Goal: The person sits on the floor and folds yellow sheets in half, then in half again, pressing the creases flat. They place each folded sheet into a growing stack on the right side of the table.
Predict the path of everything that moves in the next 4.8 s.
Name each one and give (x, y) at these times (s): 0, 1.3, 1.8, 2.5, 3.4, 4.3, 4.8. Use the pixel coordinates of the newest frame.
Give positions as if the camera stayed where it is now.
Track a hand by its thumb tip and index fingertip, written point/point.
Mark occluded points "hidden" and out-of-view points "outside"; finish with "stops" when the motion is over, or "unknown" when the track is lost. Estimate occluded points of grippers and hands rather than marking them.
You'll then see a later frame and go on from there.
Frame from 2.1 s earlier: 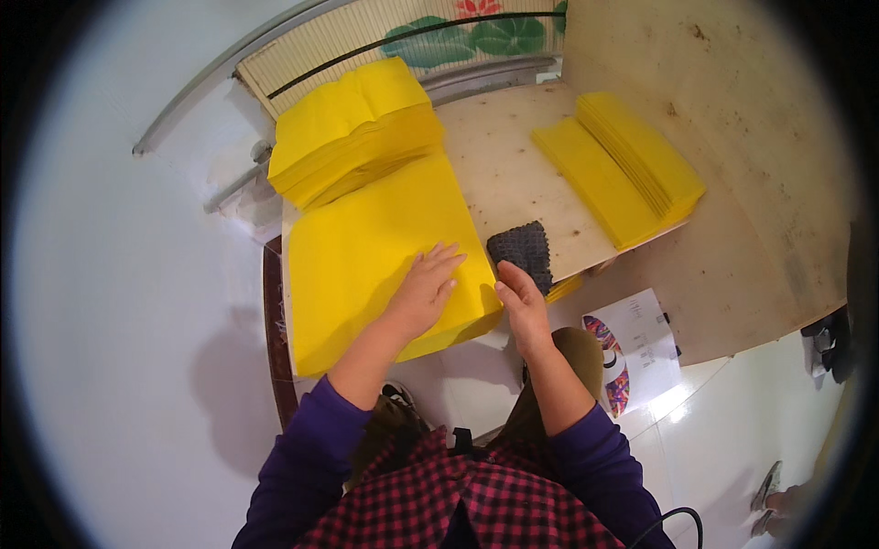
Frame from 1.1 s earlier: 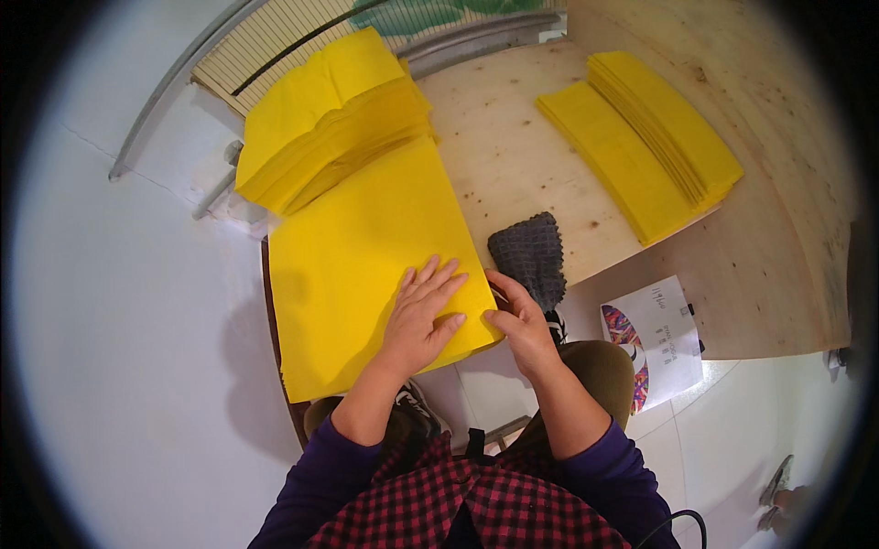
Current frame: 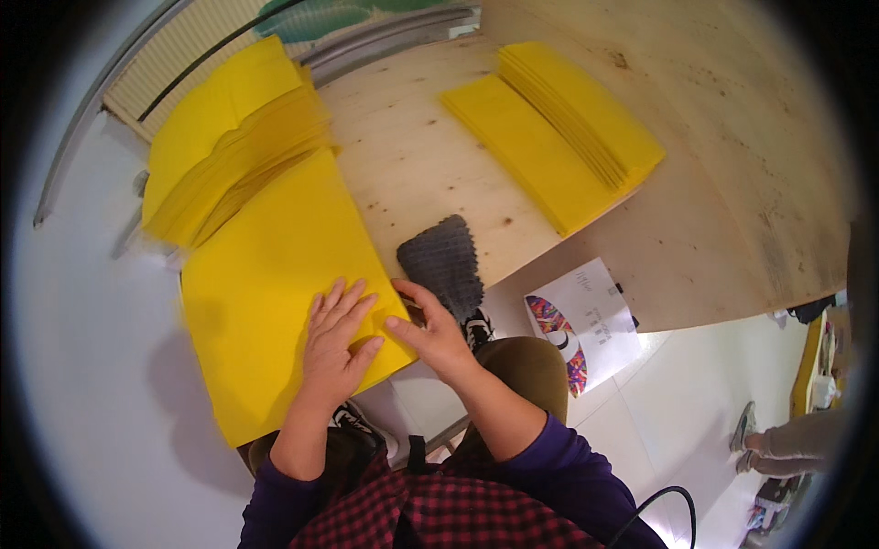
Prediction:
right hand: (386, 320)/(394, 284) (443, 266)/(446, 252) (404, 316)/(398, 305) (412, 323)/(410, 308) (401, 314)/(406, 309) (411, 335)/(406, 317) (408, 329)/(410, 320)

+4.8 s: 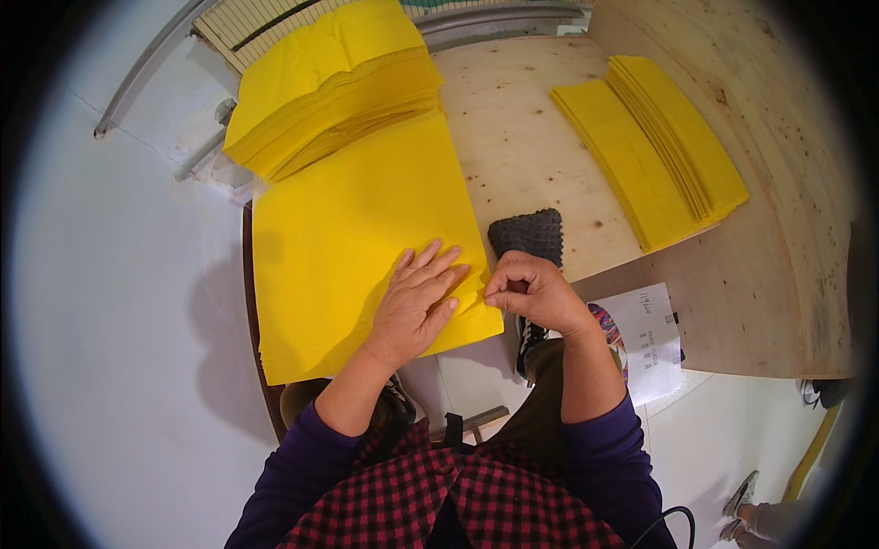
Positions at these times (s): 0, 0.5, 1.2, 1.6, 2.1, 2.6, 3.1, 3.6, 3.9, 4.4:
left hand: (456, 301)/(463, 267) (456, 301)/(463, 268) (455, 299)/(462, 269) (454, 298)/(460, 269) (454, 298)/(461, 269) (458, 320)/(461, 274) (451, 317)/(460, 276) stops
right hand: (488, 305)/(492, 295) (483, 297)/(493, 293) (478, 292)/(487, 287) (479, 290)/(487, 288) (477, 289)/(487, 287) (476, 287)/(486, 285) (479, 287)/(485, 284) (491, 297)/(486, 286) (479, 289)/(482, 281) (495, 286)/(487, 279)

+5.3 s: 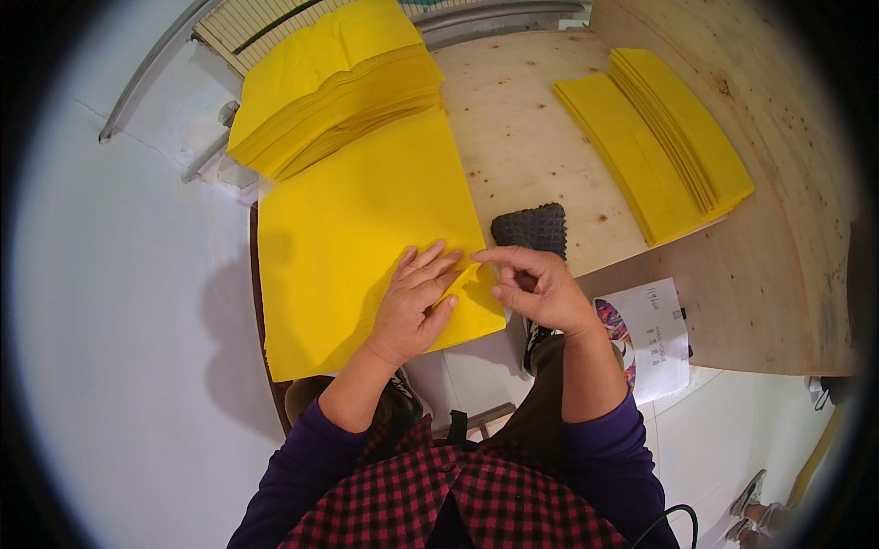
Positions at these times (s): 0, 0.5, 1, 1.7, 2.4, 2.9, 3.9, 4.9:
left hand: (451, 300)/(457, 275) (447, 295)/(456, 275) (447, 294)/(457, 275) (449, 290)/(457, 279) (455, 310)/(467, 272) (446, 304)/(458, 276) (455, 324)/(466, 282) (445, 310)/(460, 278)
right hand: (498, 294)/(479, 269) (521, 271)/(525, 268) (524, 256)/(532, 250) (494, 308)/(495, 293) (483, 286)/(490, 280) (491, 305)/(493, 295) (483, 295)/(489, 289) (490, 287)/(494, 282)

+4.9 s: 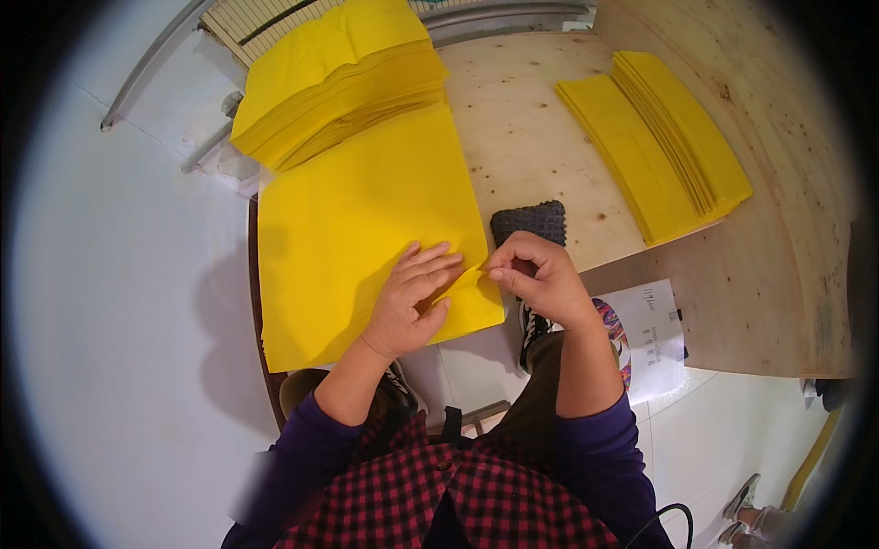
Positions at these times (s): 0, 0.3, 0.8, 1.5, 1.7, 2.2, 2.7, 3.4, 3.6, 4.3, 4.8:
left hand: (445, 303)/(460, 271) (444, 298)/(458, 269) (450, 310)/(463, 277) (444, 301)/(456, 273) (446, 304)/(459, 274) (453, 319)/(465, 280) (447, 315)/(465, 277) (440, 304)/(457, 269) (439, 301)/(453, 268) (432, 296)/(444, 264) (431, 294)/(444, 263)
right hand: (490, 281)/(495, 275) (497, 302)/(496, 290) (483, 292)/(488, 286) (491, 302)/(492, 293) (486, 300)/(492, 293) (490, 293)/(494, 287) (482, 289)/(486, 286) (495, 296)/(493, 274) (494, 301)/(490, 272) (479, 299)/(483, 279) (477, 296)/(486, 272)

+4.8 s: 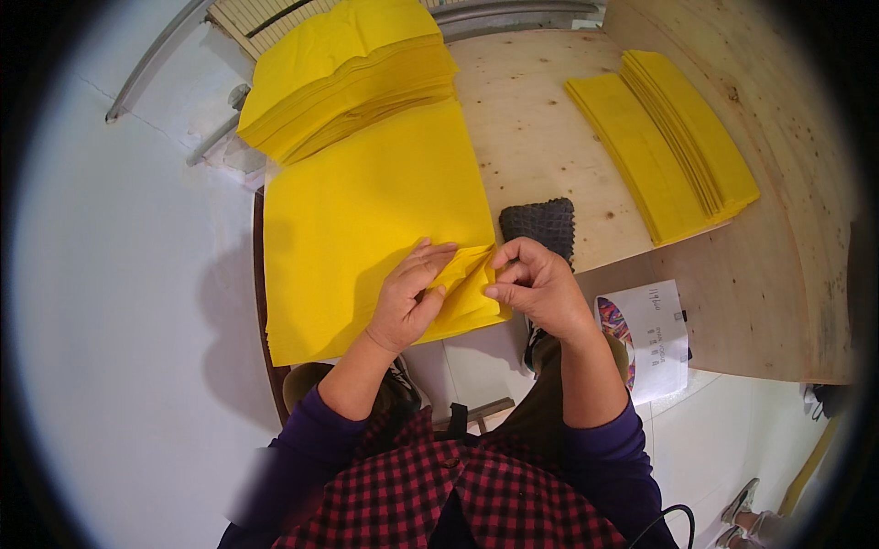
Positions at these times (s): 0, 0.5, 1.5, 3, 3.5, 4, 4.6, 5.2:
left hand: (439, 289)/(452, 257) (437, 289)/(453, 255) (443, 287)/(453, 258) (446, 296)/(457, 263) (447, 296)/(458, 268) (448, 293)/(444, 289) (447, 289)/(440, 290) (457, 300)/(460, 280)
right hand: (486, 292)/(495, 267) (489, 293)/(494, 294) (481, 282)/(497, 298) (468, 262)/(462, 274) (463, 287)/(460, 278) (481, 269)/(481, 260) (503, 305)/(503, 295) (491, 286)/(497, 281)

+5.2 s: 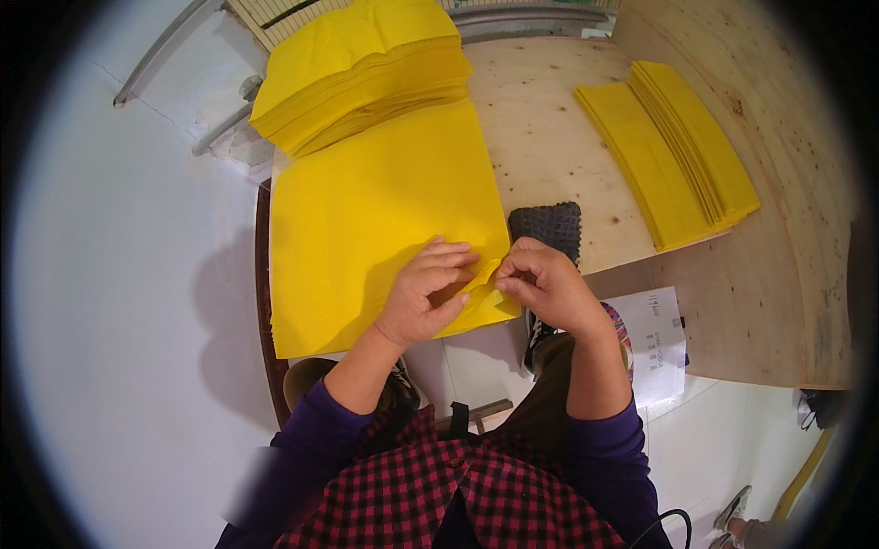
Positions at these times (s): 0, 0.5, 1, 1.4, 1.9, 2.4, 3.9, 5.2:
bunch of yellow sheets: (385, 225) (379, 227) (374, 232) (372, 236) (369, 236) (366, 247) (366, 261) (369, 257)
left hand: (466, 297)/(471, 277) (466, 293)/(478, 271) (452, 297)/(465, 266) (295, 337)/(297, 305) (292, 319)/(292, 308) (288, 314)/(289, 300) (281, 336)/(288, 327) (281, 313)/(293, 313)
right hand: (501, 284)/(507, 279) (513, 268)/(507, 252) (509, 268)/(497, 257) (513, 273)/(504, 262) (526, 262)/(513, 256) (522, 246)/(523, 243) (531, 280)/(531, 281) (506, 229)/(510, 235)

